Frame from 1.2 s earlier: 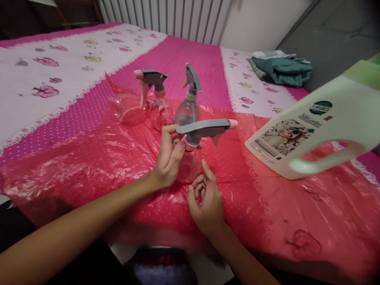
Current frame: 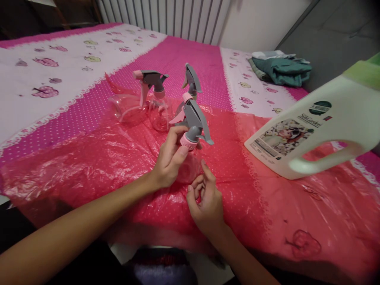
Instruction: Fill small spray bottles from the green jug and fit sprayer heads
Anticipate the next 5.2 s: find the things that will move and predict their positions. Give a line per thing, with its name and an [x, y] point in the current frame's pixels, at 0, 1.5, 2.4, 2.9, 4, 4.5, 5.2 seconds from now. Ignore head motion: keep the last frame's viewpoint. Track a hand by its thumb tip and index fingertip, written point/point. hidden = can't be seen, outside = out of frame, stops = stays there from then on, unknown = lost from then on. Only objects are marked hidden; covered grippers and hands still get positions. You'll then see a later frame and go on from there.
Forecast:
grey and pink sprayer head: [192, 121] [171, 121] [175, 128] [180, 122] [176, 132] [189, 135] [189, 134]
left hand: [187, 149]/[193, 135] [176, 147]/[179, 135] [185, 152]/[189, 140] [183, 148]/[194, 138] [185, 146]/[189, 143] [197, 153]/[184, 136] [182, 144]/[186, 131]

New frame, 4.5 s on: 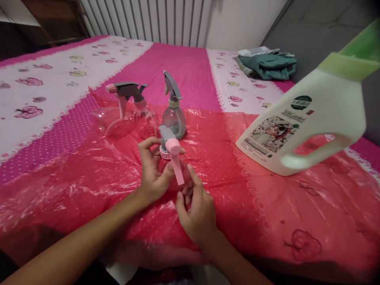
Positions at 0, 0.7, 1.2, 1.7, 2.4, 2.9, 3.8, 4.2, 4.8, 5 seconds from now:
grey and pink sprayer head: [170, 146] [172, 145] [175, 140] [177, 139] [178, 136] [177, 135] [180, 134] [179, 134] [173, 137] [172, 135]
left hand: [180, 165]/[165, 148] [164, 157]/[169, 141] [170, 159]/[171, 145] [172, 159]/[173, 146] [173, 160]/[168, 147] [167, 157]/[165, 148] [172, 157]/[174, 140] [174, 161]/[170, 137] [169, 162]/[167, 141] [164, 162]/[167, 142]

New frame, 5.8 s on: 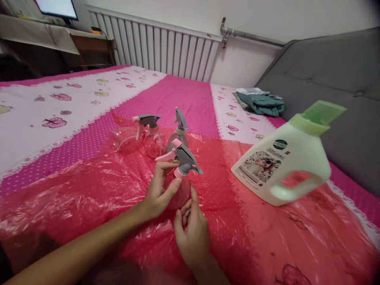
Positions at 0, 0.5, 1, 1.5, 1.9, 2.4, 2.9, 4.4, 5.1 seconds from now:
grey and pink sprayer head: [183, 158] [180, 160] [178, 159] [177, 164] [184, 171] [187, 171] [186, 168] [189, 162] [187, 158]

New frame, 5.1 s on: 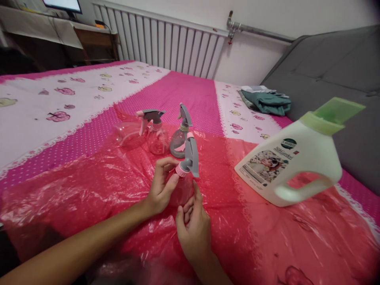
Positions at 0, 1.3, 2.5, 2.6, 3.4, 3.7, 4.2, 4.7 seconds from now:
grey and pink sprayer head: [191, 154] [189, 152] [184, 152] [183, 151] [191, 154] [192, 154] [187, 151] [190, 154]
left hand: [176, 174]/[178, 162] [186, 177]/[178, 162] [186, 177]/[181, 160] [185, 177]/[177, 162] [186, 175]/[179, 164] [188, 174]/[190, 165] [186, 175]/[182, 160] [188, 175]/[188, 167]

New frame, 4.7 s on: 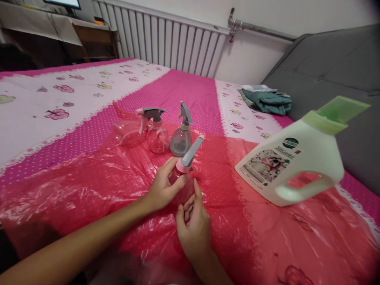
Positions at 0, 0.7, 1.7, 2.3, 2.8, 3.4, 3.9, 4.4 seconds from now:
grey and pink sprayer head: [191, 153] [189, 152] [186, 149] [181, 148] [196, 155] [189, 152] [186, 149] [185, 149]
left hand: [188, 173]/[188, 166] [188, 174]/[188, 168] [186, 174]/[176, 164] [186, 174]/[176, 165] [187, 174]/[188, 164] [188, 173]/[189, 166] [187, 174]/[179, 163] [187, 174]/[181, 163]

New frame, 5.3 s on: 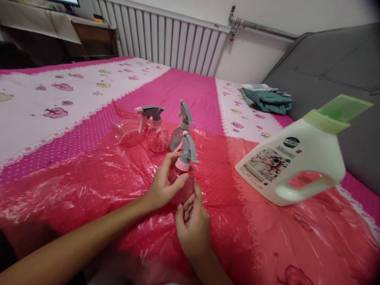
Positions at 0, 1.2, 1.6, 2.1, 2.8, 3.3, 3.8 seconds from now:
grey and pink sprayer head: [187, 150] [184, 150] [191, 155] [179, 158] [173, 157] [175, 157] [181, 159]
left hand: [187, 174]/[184, 157] [182, 176]/[181, 161] [182, 175]/[192, 170] [182, 176]/[188, 166] [184, 177]/[187, 165] [178, 176]/[189, 165] [177, 174]/[190, 167]

